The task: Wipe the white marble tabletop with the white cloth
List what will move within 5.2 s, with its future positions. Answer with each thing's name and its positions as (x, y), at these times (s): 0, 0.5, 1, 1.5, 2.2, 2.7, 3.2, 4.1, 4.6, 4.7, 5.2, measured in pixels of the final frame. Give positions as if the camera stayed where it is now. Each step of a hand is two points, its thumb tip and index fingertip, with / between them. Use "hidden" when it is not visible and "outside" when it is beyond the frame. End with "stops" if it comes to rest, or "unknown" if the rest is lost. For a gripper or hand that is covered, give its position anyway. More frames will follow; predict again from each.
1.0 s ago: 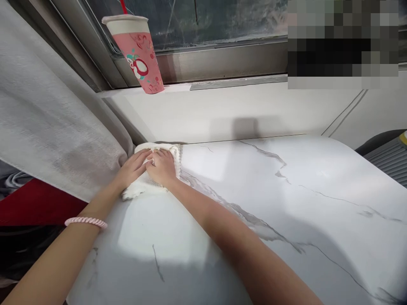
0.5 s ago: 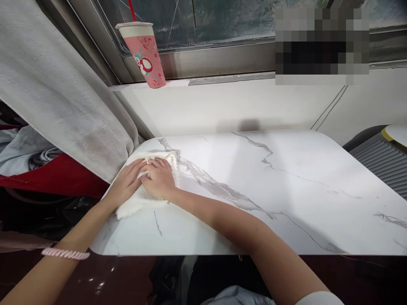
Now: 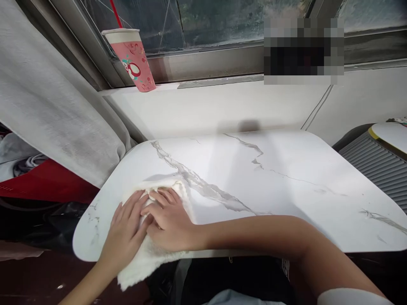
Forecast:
white cloth: (153, 232) (189, 178) (207, 147) (217, 171) (238, 207) (236, 158) (235, 150) (236, 150) (247, 162) (252, 166) (297, 205)
left hand: (146, 214)/(150, 194) (188, 169)/(188, 159) (204, 138)/(205, 134) (212, 161)/(212, 153) (235, 192)/(238, 176) (234, 148)/(234, 142) (234, 140)/(235, 135) (234, 140)/(236, 136) (245, 151)/(244, 146) (251, 155)/(249, 150) (300, 197)/(293, 179)
right hand: (147, 222)/(140, 215) (190, 172)/(184, 170) (206, 141)/(201, 136) (217, 166)/(209, 159) (240, 203)/(229, 184) (236, 153)/(229, 146) (235, 144)/(229, 139) (236, 146)/(229, 139) (247, 158)/(239, 149) (253, 162)/(244, 154) (302, 198)/(287, 182)

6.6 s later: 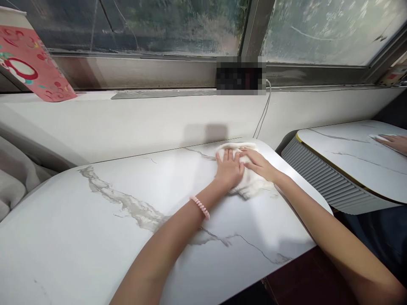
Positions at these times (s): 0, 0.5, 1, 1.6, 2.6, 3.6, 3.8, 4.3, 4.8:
white cloth: (245, 169) (293, 223) (264, 172) (259, 162) (261, 199) (214, 175) (216, 197) (196, 233) (167, 179)
left hand: (242, 162)/(238, 153) (296, 213)/(279, 190) (262, 169)/(255, 157) (259, 157)/(251, 148) (262, 192)/(256, 176) (213, 169)/(212, 156) (213, 188)/(209, 170) (188, 223)/(187, 201) (163, 174)/(164, 163)
right hand: (243, 162)/(237, 157) (295, 212)/(282, 199) (263, 167)/(257, 162) (260, 156)/(254, 152) (266, 188)/(255, 181) (217, 169)/(210, 162) (216, 188)/(209, 178) (198, 222)/(186, 208) (168, 173)/(164, 166)

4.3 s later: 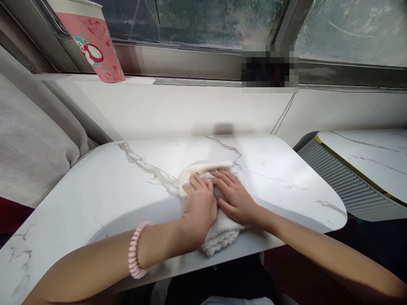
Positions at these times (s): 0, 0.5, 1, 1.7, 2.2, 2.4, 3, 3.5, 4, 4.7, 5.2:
white cloth: (215, 206) (189, 160) (183, 157) (133, 228) (112, 188) (122, 164) (87, 183) (76, 219) (132, 161) (137, 215) (171, 188)
left hand: (208, 197)/(207, 180) (187, 155)/(187, 147) (177, 151)/(179, 150) (127, 208)/(132, 201) (108, 176)/(113, 169) (104, 159)/(110, 152) (73, 166)/(67, 178) (77, 169)/(74, 182) (116, 158)/(121, 151) (134, 181)/(120, 193) (160, 168)/(156, 174)
right hand: (217, 196)/(207, 184) (191, 155)/(187, 149) (183, 152)/(179, 147) (128, 244)/(130, 209) (95, 202)/(103, 174) (108, 169)/(119, 151) (65, 196)/(86, 168) (55, 250)/(66, 202) (125, 168)/(130, 148) (144, 228)/(137, 192) (177, 193)/(163, 173)

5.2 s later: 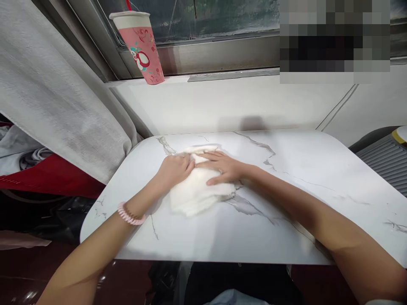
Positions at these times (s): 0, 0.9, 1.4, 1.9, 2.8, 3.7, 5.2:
white cloth: (200, 181) (247, 197) (270, 187) (280, 149) (337, 183) (338, 179) (224, 168)
left hand: (192, 161)/(188, 167) (239, 171)/(238, 175) (260, 183)/(252, 177) (278, 152)/(271, 138) (330, 184)/(323, 168) (332, 177)/(321, 168) (217, 156)/(220, 147)
right hand: (206, 187)/(194, 166) (252, 204)/(239, 174) (262, 180)/(263, 168) (278, 145)/(276, 138) (330, 173)/(327, 164) (334, 170)/(329, 162) (223, 159)/(221, 151)

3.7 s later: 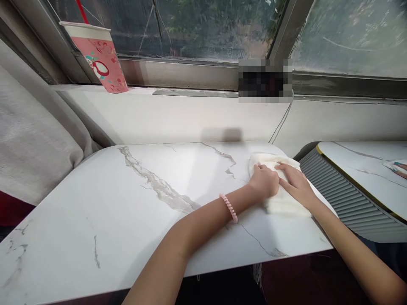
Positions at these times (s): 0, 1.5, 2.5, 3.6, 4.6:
white cloth: (280, 184) (189, 178) (181, 170) (145, 192) (145, 156)
left hand: (275, 183)/(269, 175) (182, 166)/(187, 158) (171, 160)/(177, 153) (132, 175)/(141, 173) (134, 143)/(142, 142)
right hand: (277, 176)/(274, 170) (187, 170)/(187, 162) (177, 164)/(178, 157) (135, 185)/(141, 173) (139, 148)/(143, 144)

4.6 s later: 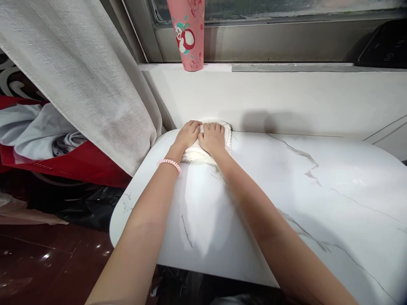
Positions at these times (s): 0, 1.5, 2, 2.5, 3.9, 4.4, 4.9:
white cloth: (205, 142) (173, 170) (182, 143) (190, 153) (211, 177) (219, 147) (222, 150)
left hand: (197, 127)/(203, 127) (166, 152)/(174, 149) unknown
right hand: (203, 133)/(204, 129) (167, 159)/(172, 151) (177, 132)/(181, 128) (187, 143)/(189, 137) (211, 165)/(212, 158) (219, 135)/(220, 131) (224, 139)/(223, 134)

